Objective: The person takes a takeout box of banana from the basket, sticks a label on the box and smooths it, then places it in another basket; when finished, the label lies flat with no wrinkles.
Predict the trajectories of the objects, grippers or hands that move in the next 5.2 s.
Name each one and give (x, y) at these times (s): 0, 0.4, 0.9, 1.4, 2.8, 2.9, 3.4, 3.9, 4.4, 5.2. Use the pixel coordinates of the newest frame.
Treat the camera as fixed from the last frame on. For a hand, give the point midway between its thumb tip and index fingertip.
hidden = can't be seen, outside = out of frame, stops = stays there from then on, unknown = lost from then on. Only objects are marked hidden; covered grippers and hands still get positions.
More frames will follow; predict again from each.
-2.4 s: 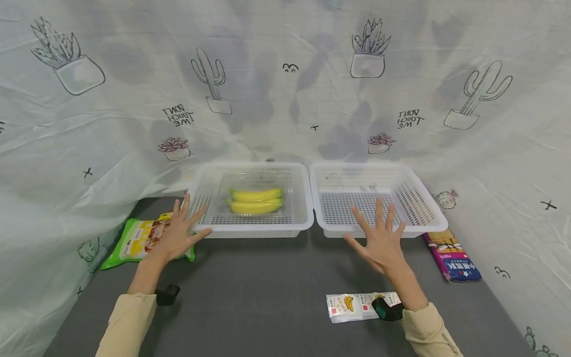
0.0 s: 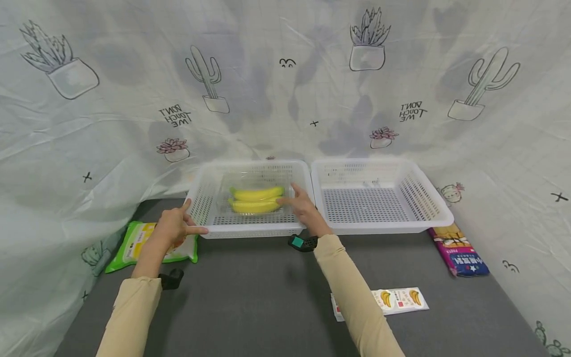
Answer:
clear plastic box of bananas: (255, 196) (255, 195) (253, 197) (256, 194) (257, 193) (256, 193) (254, 192) (256, 191) (255, 192) (268, 203)
left hand: (197, 231) (195, 218) stops
right hand: (281, 192) (273, 194) (267, 198) (270, 201) (274, 203) (274, 203) (275, 205) (277, 202) (280, 205) (298, 227)

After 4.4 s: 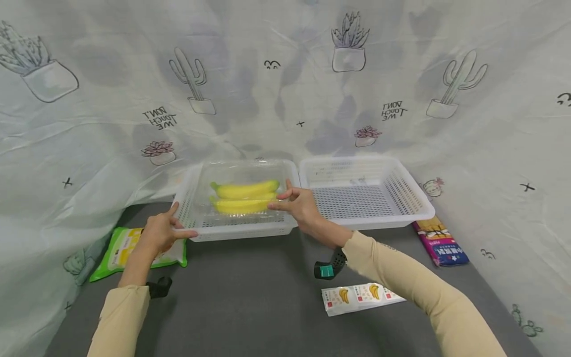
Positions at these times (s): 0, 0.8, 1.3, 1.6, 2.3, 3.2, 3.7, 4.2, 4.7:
clear plastic box of bananas: (244, 192) (257, 203) (266, 221) (266, 231) (267, 266) (262, 276) (248, 273) (238, 272) (237, 271)
right hand: (269, 204) (287, 225) (305, 246) (308, 256) (311, 291) (295, 299) (278, 294) (264, 295) (277, 272)

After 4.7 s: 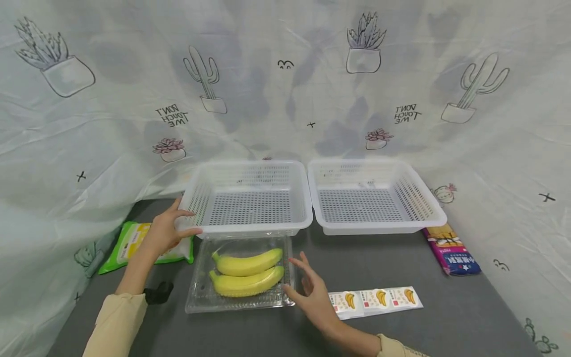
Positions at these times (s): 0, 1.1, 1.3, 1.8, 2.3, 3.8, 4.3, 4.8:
left hand: (193, 224) (269, 283) (316, 311) (339, 302) (336, 303) (336, 295) (336, 293) (341, 295)
right hand: (284, 274) (365, 288) (364, 295) (358, 295) (350, 297) (350, 298) stops

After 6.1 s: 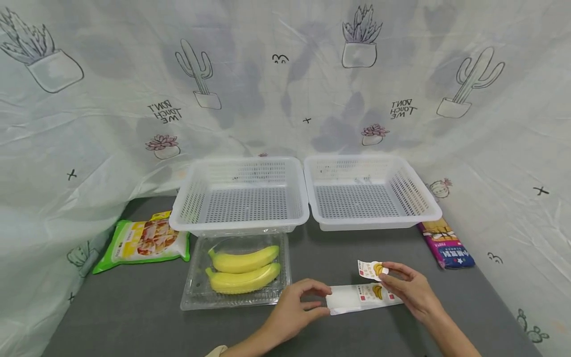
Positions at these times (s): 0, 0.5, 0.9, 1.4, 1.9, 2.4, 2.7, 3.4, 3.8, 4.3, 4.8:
banana label sticker: (372, 270) (369, 265) (361, 262) (340, 256) (314, 250) (297, 249) (285, 248) (264, 248) (255, 251) (246, 258) (244, 259)
left hand: (329, 305) (251, 283) (195, 282) (203, 288) stops
right hand: (378, 272) (376, 268) (367, 264) (346, 259) (321, 252) (302, 251) (292, 251) (269, 250) (260, 250) (248, 252) (240, 256)

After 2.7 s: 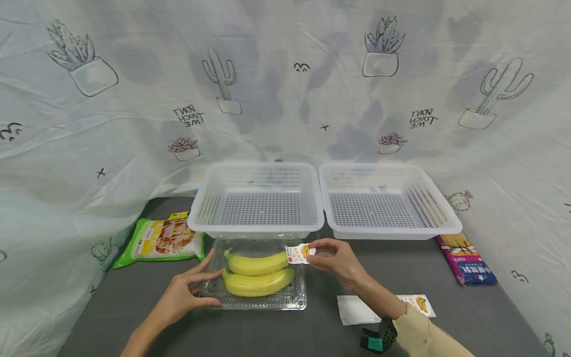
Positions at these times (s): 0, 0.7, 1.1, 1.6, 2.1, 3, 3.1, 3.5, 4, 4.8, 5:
banana label sticker: (300, 254) (278, 253) (269, 255) (260, 261) stops
right hand: (306, 257) (284, 254) (275, 254) (262, 256) (254, 259) (252, 256) (251, 259) (249, 277) (286, 257) (437, 227) (445, 233)

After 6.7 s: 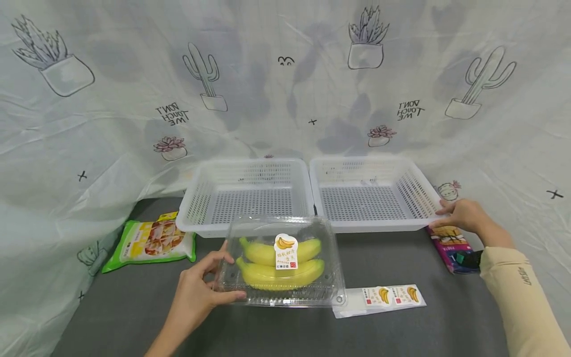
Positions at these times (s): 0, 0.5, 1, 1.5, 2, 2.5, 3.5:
clear plastic box of bananas: (281, 261) (298, 224) (306, 199) (323, 190) (346, 185) (366, 180) (365, 193)
banana label sticker: (286, 252) (303, 215) (311, 191) (328, 179) (352, 174) (373, 170) (372, 185)
left hand: (235, 281) (253, 243) (265, 216) (286, 200) (312, 190) (339, 184) (347, 199)

